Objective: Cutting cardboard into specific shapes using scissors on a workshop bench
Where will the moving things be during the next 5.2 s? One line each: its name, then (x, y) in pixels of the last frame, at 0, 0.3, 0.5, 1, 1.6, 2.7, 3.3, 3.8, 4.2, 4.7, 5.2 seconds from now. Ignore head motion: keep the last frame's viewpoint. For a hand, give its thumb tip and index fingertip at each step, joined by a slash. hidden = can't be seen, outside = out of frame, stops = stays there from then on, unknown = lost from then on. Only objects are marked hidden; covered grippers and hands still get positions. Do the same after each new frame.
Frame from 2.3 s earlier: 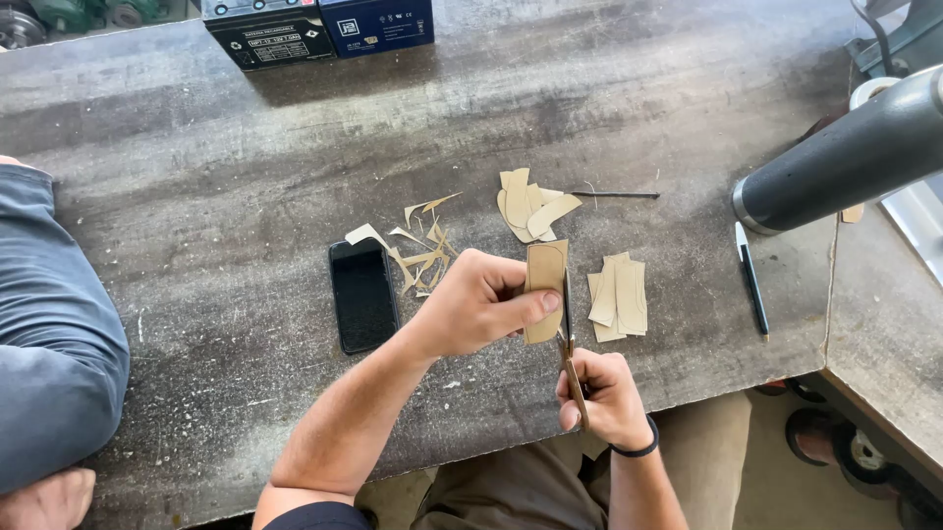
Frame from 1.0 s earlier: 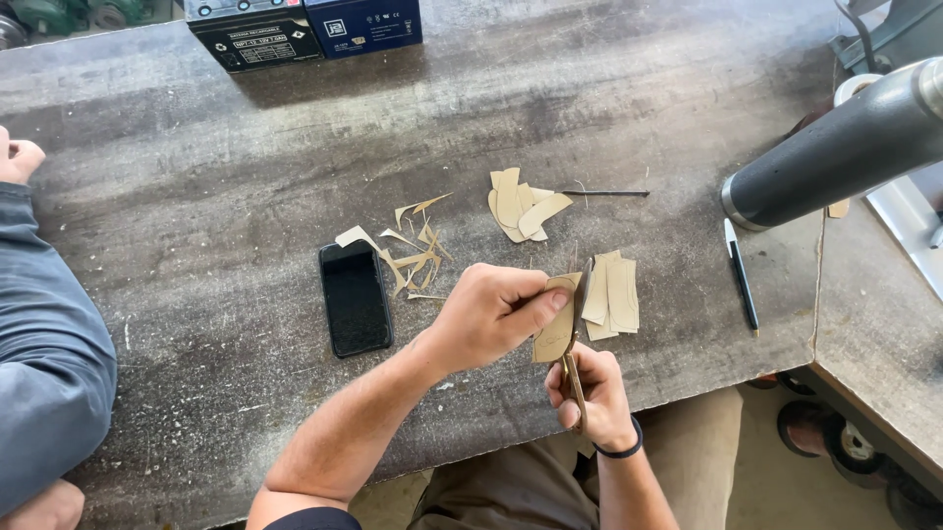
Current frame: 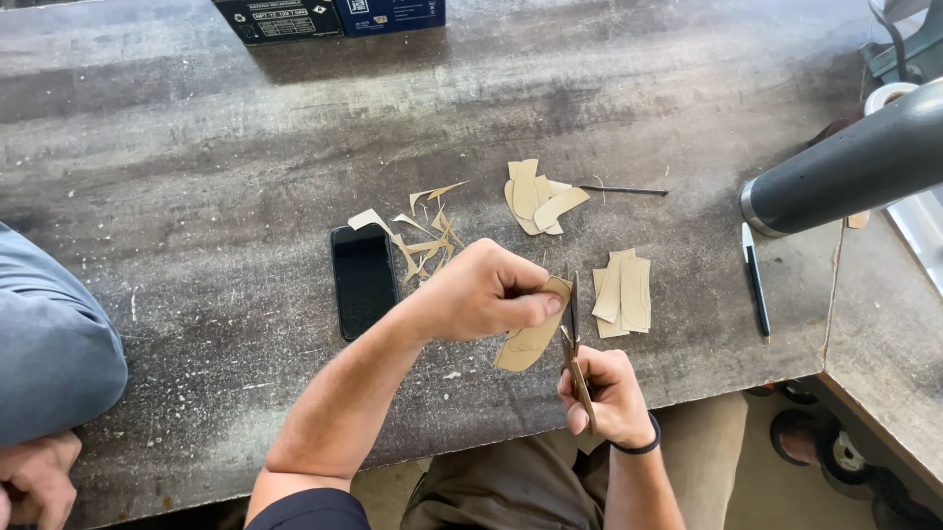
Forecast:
brass-handled scissors: (573, 350) (568, 353) (566, 355) (569, 368) (573, 373) (628, 333) (658, 332) (615, 321) (585, 337) stops
curved cardboard piece: (533, 330) (521, 331) (514, 334) (500, 353) (496, 359) (500, 367) (587, 326) (594, 265) (584, 257) stops
left hand: (552, 303)/(513, 316) (544, 306)/(521, 321) (535, 309)/(499, 316) (522, 331)/(491, 326) (521, 337)/(487, 322) (530, 351)/(507, 362) (588, 330)/(590, 314) (588, 296)/(563, 322) (581, 286)/(553, 313) (571, 289)/(550, 312) (572, 288)/(553, 313)
right hand: (574, 423)/(571, 396) (567, 424)/(570, 400) (568, 427)/(571, 401) (576, 443)/(576, 412) (585, 448)/(581, 417) (613, 415)/(607, 390) (589, 355)/(612, 356) (609, 404)/(583, 361) (596, 424)/(567, 384) (591, 426)/(569, 386) (588, 427)/(566, 384)

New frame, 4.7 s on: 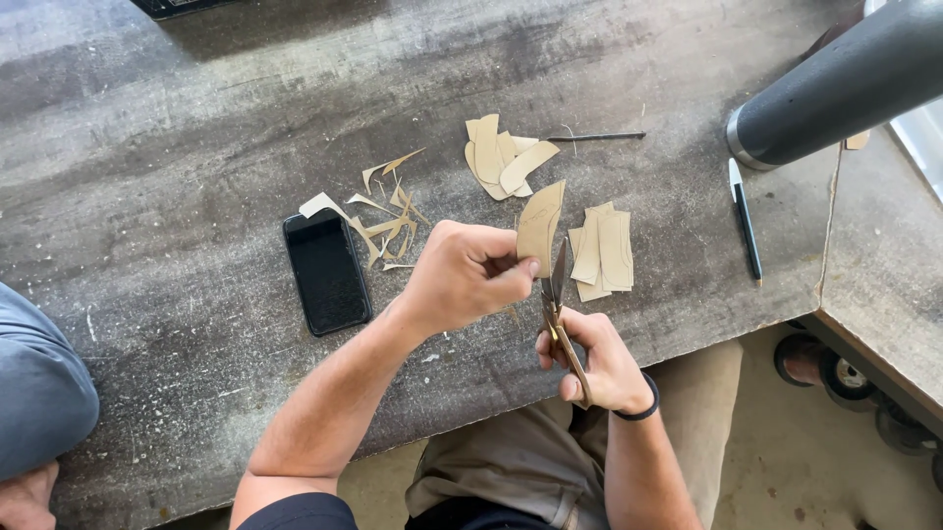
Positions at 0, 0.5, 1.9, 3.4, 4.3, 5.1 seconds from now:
brass-handled scissors: (553, 309) (554, 308) (552, 306) (561, 333) (568, 329) (565, 319)
curved cardboard piece: (539, 228) (541, 230) (538, 236) (544, 284) (564, 284) (567, 280)
left hand: (529, 262)/(508, 290) (529, 261)/(511, 291) (527, 271)/(521, 299) (540, 251)/(523, 292) (545, 253)/(545, 301) (539, 251)/(543, 302)
right hand: (564, 404)/(545, 358) (561, 404)/(541, 356) (549, 389)/(546, 361) (577, 413)/(549, 369) (587, 400)/(559, 365) (571, 391)/(550, 357)

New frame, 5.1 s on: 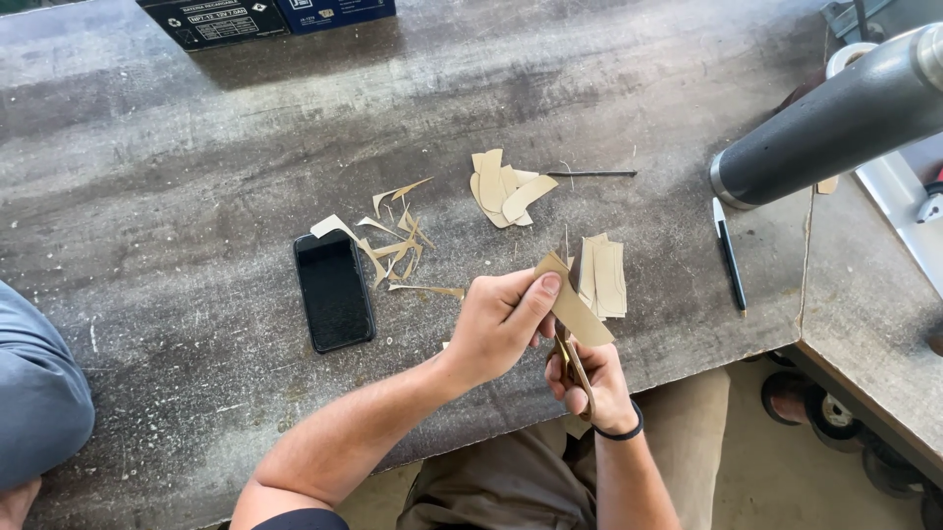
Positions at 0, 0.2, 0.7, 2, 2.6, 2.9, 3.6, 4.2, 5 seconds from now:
brass-handled scissors: (566, 342) (561, 338) (557, 331) (550, 357) (547, 344) (545, 329) (551, 285) (625, 296) (734, 284)
curved cardboard piece: (572, 302) (571, 302) (573, 300) (531, 331) (533, 336) (528, 334) (475, 273) (494, 148) (494, 148)
left hand: (547, 273)/(548, 322) (546, 272)/(548, 324) (549, 272)/(555, 321) (526, 303)/(486, 313) (522, 300)/(486, 305) (515, 285)/(484, 288) (493, 272)/(493, 268) (553, 387)/(548, 327) (562, 282)/(570, 257)
right hand: (572, 411)/(551, 380) (566, 406)/(548, 376) (550, 404)/(540, 373) (565, 420)/(543, 395) (556, 407)/(546, 386) (555, 385)/(549, 377) (547, 354)/(541, 352) (599, 336)/(586, 353) (729, 308)/(674, 308)

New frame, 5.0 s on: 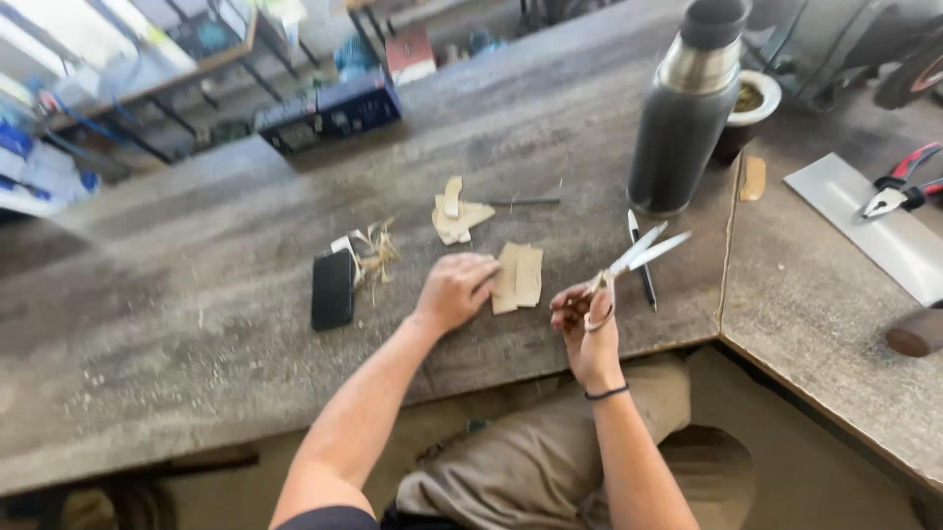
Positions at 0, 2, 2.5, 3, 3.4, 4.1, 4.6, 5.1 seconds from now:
brass-handled scissors: (614, 271) (555, 247) (525, 247) (480, 259) (483, 268) (484, 271) (489, 279) (429, 286)
cardboard strip with traced outline: hidden hidden (481, 220) (468, 201) (469, 207) (464, 204) (457, 200) (390, 212)
right hand: (608, 290)/(571, 297) (531, 282)/(547, 293) (489, 281)/(506, 289) (451, 290)/(473, 302) (453, 294)/(476, 305) (456, 299)/(481, 310) (458, 313)/(482, 321) (408, 319)/(439, 329)

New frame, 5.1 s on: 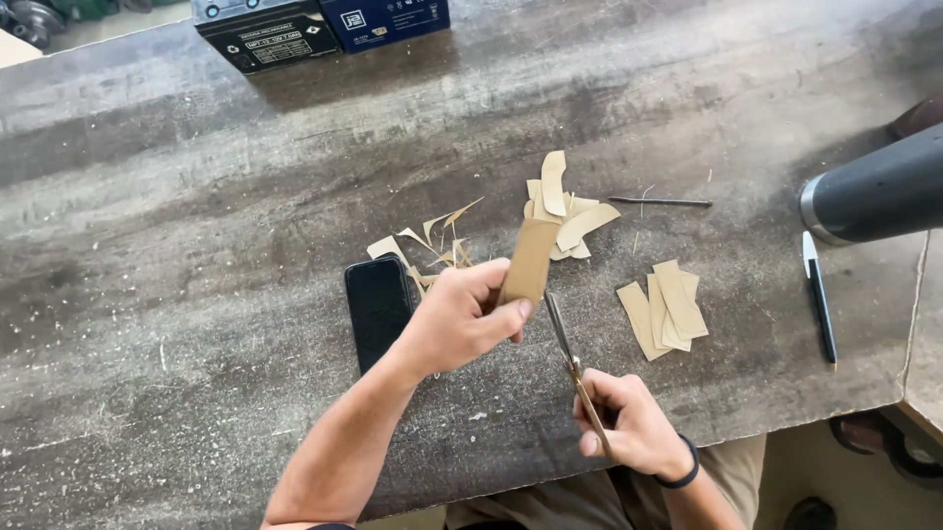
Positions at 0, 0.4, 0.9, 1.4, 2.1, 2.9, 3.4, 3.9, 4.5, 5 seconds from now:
brass-handled scissors: (573, 365) (575, 376) (576, 381) (580, 378) (588, 372) (584, 375) (581, 375) (587, 370) stops
cardboard strip with traced outline: (529, 265) (563, 304) (567, 308) (572, 305) (575, 298) (571, 305) (569, 304) (573, 300) (570, 306) (565, 308)
left hand: (522, 305)/(527, 302) (544, 342)/(535, 351) (543, 344)/(521, 354) (552, 343)/(529, 355) (564, 336)/(557, 347) (550, 341)/(522, 352) (550, 339)/(522, 352) (560, 337)/(546, 357) (573, 339)/(572, 355) (575, 339)/(571, 359)
right hand: (581, 446)/(586, 422) (594, 456)/(590, 429) (591, 455)/(590, 434) (598, 457)/(586, 429) (604, 449)/(592, 423) stops

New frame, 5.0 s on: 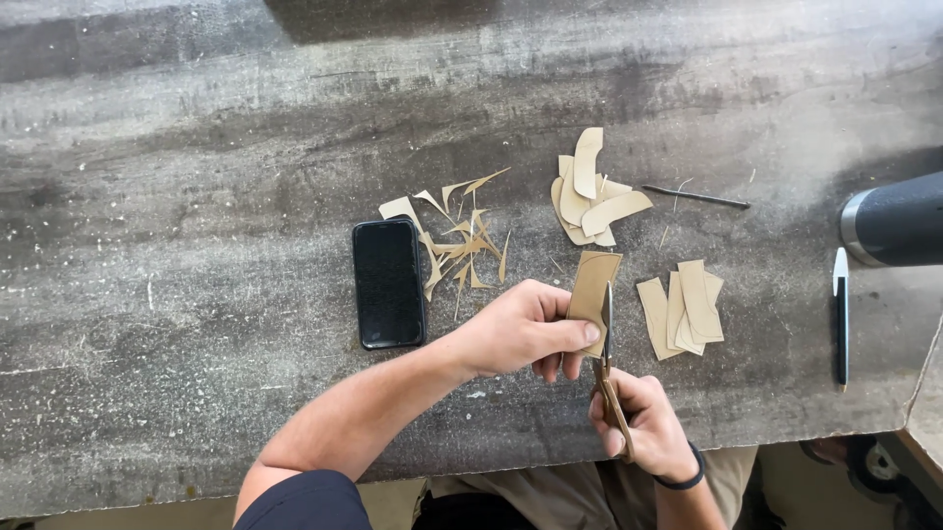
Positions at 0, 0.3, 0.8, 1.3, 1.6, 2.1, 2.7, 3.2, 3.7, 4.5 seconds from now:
brass-handled scissors: (604, 371) (604, 371) (609, 372) (608, 371) (598, 370) (599, 371) (610, 397) (606, 403) (590, 353) (779, 389)
cardboard strip with traced outline: (592, 300) (587, 305) (594, 306) (592, 306) (587, 315) (586, 317) (596, 344) (603, 355) (559, 345) (662, 371)
left hand: (599, 334)/(591, 354) (600, 338)/(598, 354) (611, 337)/(610, 357) (608, 334)/(608, 355) (581, 293)/(552, 328) (586, 300)/(562, 333) (600, 324)/(579, 355) (605, 334)/(581, 366) (571, 364)/(565, 367) (693, 371)/(693, 385)
right hand: (611, 447)/(604, 425) (609, 444)/(606, 422) (604, 438)/(607, 419) (600, 436)/(603, 417) (597, 441)/(605, 421) (589, 441)/(601, 421) (596, 441)/(599, 419) (577, 428)/(596, 420) (581, 448)/(570, 409) (687, 397)/(700, 399)

